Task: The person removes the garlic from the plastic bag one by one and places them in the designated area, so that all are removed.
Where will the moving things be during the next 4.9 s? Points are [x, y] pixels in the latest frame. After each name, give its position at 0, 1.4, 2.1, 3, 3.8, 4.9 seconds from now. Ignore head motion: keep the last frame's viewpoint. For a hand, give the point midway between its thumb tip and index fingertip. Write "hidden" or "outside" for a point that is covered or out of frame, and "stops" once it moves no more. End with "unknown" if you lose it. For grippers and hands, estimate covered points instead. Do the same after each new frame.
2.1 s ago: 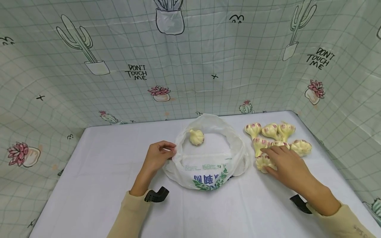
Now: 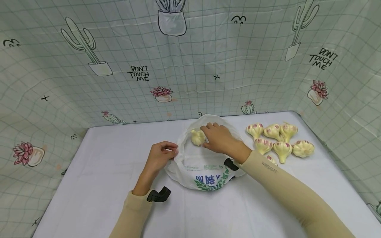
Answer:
pale garlic bulb: [198, 137] [196, 148] [203, 151] [248, 147] [288, 153] [292, 165]
right hand: [203, 136] [199, 146] [205, 151] [248, 147] [289, 155] [292, 166]

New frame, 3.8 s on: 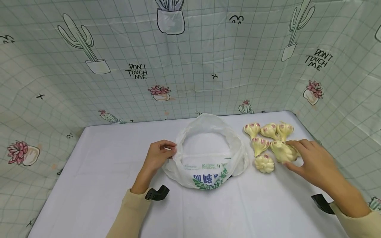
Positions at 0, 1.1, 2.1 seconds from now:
pale garlic bulb: [285, 152] [288, 164] hidden
right hand: [286, 154] [288, 165] unknown

